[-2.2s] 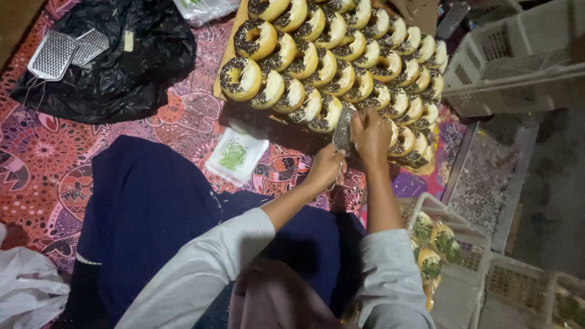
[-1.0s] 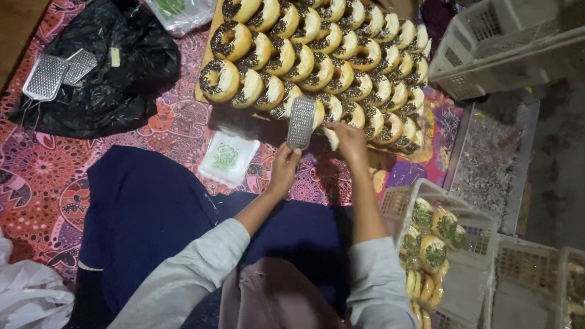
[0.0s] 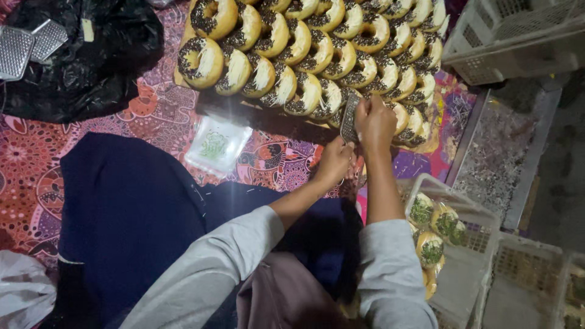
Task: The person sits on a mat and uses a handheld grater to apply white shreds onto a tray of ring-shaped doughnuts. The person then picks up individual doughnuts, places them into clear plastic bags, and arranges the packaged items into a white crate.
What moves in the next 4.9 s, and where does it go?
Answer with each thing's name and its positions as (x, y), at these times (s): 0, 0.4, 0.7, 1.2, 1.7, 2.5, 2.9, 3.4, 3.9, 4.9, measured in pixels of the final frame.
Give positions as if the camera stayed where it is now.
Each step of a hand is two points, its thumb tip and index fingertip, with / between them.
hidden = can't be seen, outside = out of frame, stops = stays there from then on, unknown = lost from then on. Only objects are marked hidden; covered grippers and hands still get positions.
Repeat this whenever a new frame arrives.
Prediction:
metal handheld grater: (350, 119) (347, 122) (331, 162) (279, 179) (264, 175) (266, 175) (283, 168) (370, 129) (381, 125) (370, 177)
left hand: (353, 142)/(354, 148) (351, 146)/(352, 151) (322, 185)/(323, 192) (271, 203)/(271, 210) (257, 201)/(260, 204) (260, 199)/(262, 204) (274, 194)/(276, 199) (365, 155)/(367, 158) (381, 148)/(382, 154) (361, 200)/(362, 207)
right hand: (363, 98)/(369, 105) (363, 90)/(367, 95) (370, 91)/(370, 100) (318, 110)/(322, 103) (337, 104)/(338, 105) (332, 107)/(346, 106) (355, 99)/(356, 110) (397, 116)/(400, 117) (394, 109)/(400, 119) (411, 109)/(411, 120)

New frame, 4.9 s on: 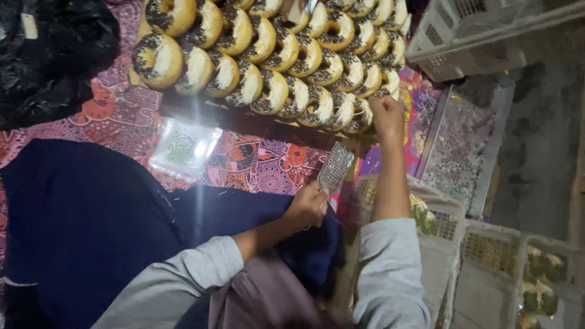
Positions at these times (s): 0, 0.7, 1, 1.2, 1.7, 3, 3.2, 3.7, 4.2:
metal handheld grater: (335, 167) (362, 119) (361, 126) (361, 154) (368, 141) (403, 141) (390, 135) (382, 133) (376, 147)
left hand: (327, 190)/(329, 197) (366, 139)/(363, 146) (360, 147)/(358, 154) (354, 174)/(352, 181) (361, 162)/(360, 169) (393, 163)/(394, 169) (389, 154)/(388, 159) (382, 151)/(379, 154) (366, 168)/(363, 173)
right hand: (371, 98)/(372, 109) (377, 97)/(382, 101) (374, 94)/(377, 98) (374, 98)/(378, 102) (402, 110)/(401, 119) (429, 124)/(422, 136) (409, 123)/(409, 131) (394, 110)/(395, 116) (396, 108)/(396, 114)

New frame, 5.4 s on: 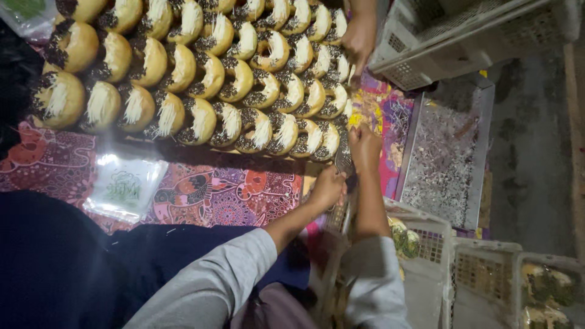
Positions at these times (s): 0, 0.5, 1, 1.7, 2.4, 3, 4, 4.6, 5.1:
metal handheld grater: (344, 155) (345, 175) (341, 148) (195, 168) (96, 87) (102, 51) (90, 101) (101, 66) (116, 70)
small piece of white cheese: hidden (362, 148) (382, 153) (194, 169) hidden hidden hidden hidden hidden
left hand: (345, 175)/(347, 177) (326, 197)/(326, 192) (319, 166)/(324, 156) (197, 199)/(207, 195) (113, 117)/(124, 116) (120, 70)/(127, 81) (101, 127)/(112, 137) (117, 88)/(128, 101) (130, 89)/(139, 101)
right hand: (353, 129)/(358, 135) (367, 136)/(361, 141) (393, 145)/(380, 146) (200, 155)/(206, 156) (67, 73)/(81, 70) (80, 17)/(100, 17) (111, 26)/(130, 26) (117, 33)/(131, 44) (114, 32)/(131, 37)

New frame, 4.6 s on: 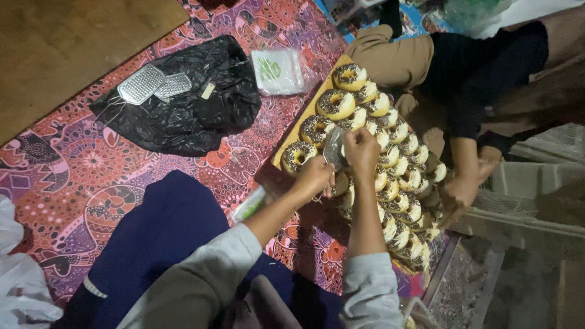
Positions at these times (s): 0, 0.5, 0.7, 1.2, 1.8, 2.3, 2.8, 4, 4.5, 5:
metal handheld grater: (334, 149) (337, 154) (335, 156) (339, 173) (327, 186) (306, 169) (339, 156) (338, 155) (335, 156) (340, 155)
small piece of white cheese: hidden hidden hidden hidden (327, 186) (307, 169) (340, 156) (339, 154) (334, 156) (339, 155)
left hand: (333, 165)/(332, 175) (338, 169)/(337, 178) (338, 172)/(333, 181) (334, 192)/(328, 202) (314, 204)/(314, 207) (296, 192)/(301, 196) (334, 173)/(333, 179) (336, 175)/(333, 177) (333, 174)/(332, 178) (342, 167)/(335, 171)
right hand: (351, 136)/(350, 144) (345, 134)/(349, 139) (345, 134)/(350, 139) (348, 141)/(355, 146) (360, 156)/(358, 163) (335, 174)/(335, 167) (352, 161)/(355, 154) (347, 153)/(349, 147) (342, 151)/(344, 148) (351, 145)/(353, 138)

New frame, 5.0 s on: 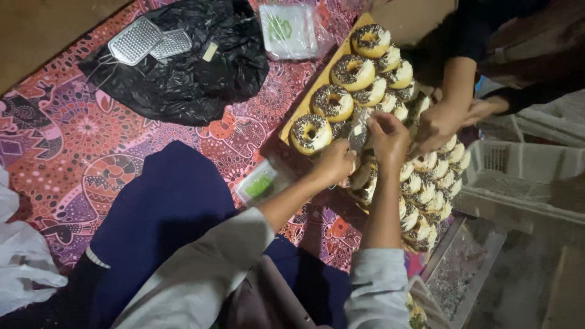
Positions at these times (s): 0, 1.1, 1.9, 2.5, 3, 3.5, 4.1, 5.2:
metal handheld grater: (358, 132) (344, 118) (350, 122) (348, 131) (352, 127) (309, 106) (167, 53) (192, 65)
small piece of white cheese: (357, 131) (344, 116) (350, 120) (347, 129) (326, 118) (302, 106) (165, 56) (220, 68)
left hand: (360, 145)/(351, 148) (341, 140)/(338, 146) (345, 141)/(346, 145) (345, 151)/(339, 157) (345, 149)/(342, 155) (297, 130)/(301, 136) (176, 83)/(184, 85) (251, 140)/(254, 136)
right hand: (372, 121)/(375, 113) (353, 109)/(353, 102) (363, 116)/(364, 111) (357, 129)/(359, 126) (352, 129)/(359, 119) (336, 98)/(338, 95) (176, 57)/(183, 44) (361, 280)/(365, 279)

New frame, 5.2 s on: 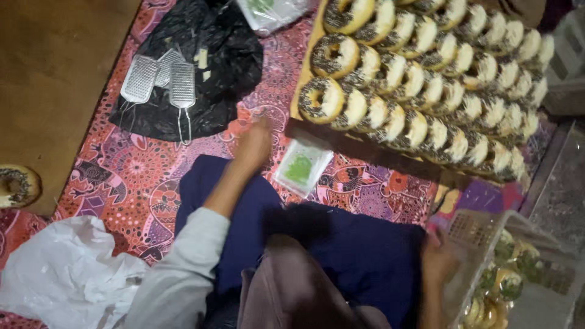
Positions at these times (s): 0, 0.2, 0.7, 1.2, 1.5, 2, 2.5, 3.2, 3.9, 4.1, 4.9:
stack of clear plastic bags with green print: (303, 167) (316, 170) (315, 163) (302, 153) (303, 150) (321, 149) (301, 183) stops
single clear plastic bag with green print: hidden hidden hidden hidden hidden (307, 154) (318, 145) (275, 125) (296, 136) (311, 154) (320, 148)
doughnut with chocolate sprinkles and white shreds: (321, 100) (321, 100) (321, 100) (321, 100) (321, 100) (321, 100) (321, 100) (331, 102) (315, 153) (304, 151) (310, 134)
left hand: (267, 132)/(269, 126) (309, 148)/(310, 148) (295, 137)/(299, 131) (284, 134)/(285, 130) (280, 136)/(283, 131) (309, 156)/(307, 141) (318, 175)/(324, 169) (240, 112)/(266, 105) (287, 131)/(283, 104) (291, 130)/(293, 104) (306, 139)/(331, 133)
right hand: (430, 236)/(436, 233) (433, 296)/(445, 292) (314, 166)/(329, 159) (361, 157)/(359, 158) (347, 166)/(361, 152) (315, 148)/(315, 145) (317, 177)/(313, 166) (321, 134)/(355, 102) (323, 186)/(351, 157) (323, 194)/(349, 163) (328, 170)/(349, 147)

